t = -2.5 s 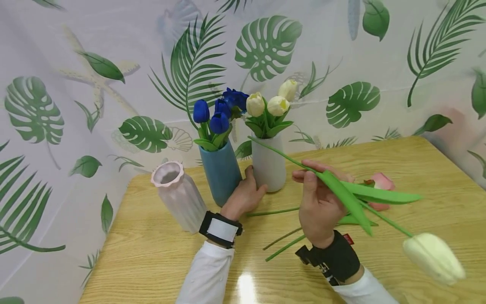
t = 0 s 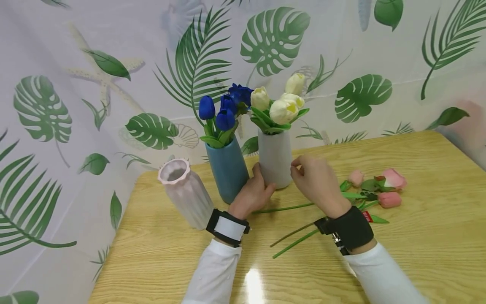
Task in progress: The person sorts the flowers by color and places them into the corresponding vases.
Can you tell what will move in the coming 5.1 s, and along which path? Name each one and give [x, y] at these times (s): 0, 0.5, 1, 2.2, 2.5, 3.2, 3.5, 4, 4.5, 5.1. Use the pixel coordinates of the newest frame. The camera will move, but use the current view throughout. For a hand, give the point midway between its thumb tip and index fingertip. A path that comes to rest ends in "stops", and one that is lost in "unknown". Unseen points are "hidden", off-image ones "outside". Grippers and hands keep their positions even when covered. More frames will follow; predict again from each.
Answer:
pale pink tulip: [311, 203] [311, 203] [319, 196] [304, 181] [307, 180] [301, 219] [280, 237] [235, 219] [212, 185] [185, 164]
left hand: [271, 171] [270, 175] [266, 187] [197, 203] [207, 202] stops
right hand: [295, 167] [307, 202] [302, 196] [297, 180] [291, 180] [263, 194] [239, 197] [206, 183] [199, 166] [206, 178]

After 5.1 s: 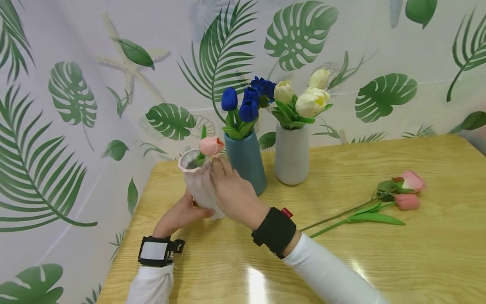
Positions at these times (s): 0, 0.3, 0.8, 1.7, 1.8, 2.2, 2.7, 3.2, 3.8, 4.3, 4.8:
pink rose: [363, 205] [363, 205] [363, 205] [361, 194] [358, 189] [351, 189] [353, 188] [361, 190] [351, 217] [313, 179] [247, 149]
right hand: [223, 170] [227, 176] [277, 193] [316, 199] [314, 192] [318, 190] [333, 186] [324, 184] [297, 192] [249, 170] [224, 160]

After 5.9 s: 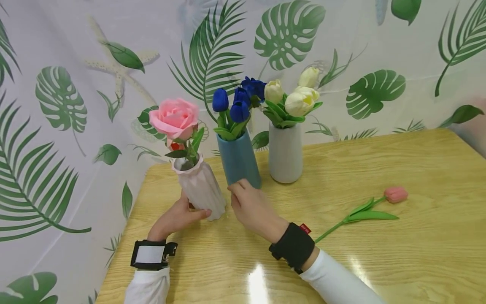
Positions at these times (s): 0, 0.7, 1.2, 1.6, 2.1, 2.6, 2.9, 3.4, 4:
deep pink tulip: [349, 218] [349, 218] [349, 218] [351, 221] [347, 215] [345, 209] [342, 192] [339, 198] [337, 191]
right hand: [239, 189] [290, 198] [321, 213] [332, 218] [333, 216] [325, 206] [322, 185] [323, 192] [314, 185]

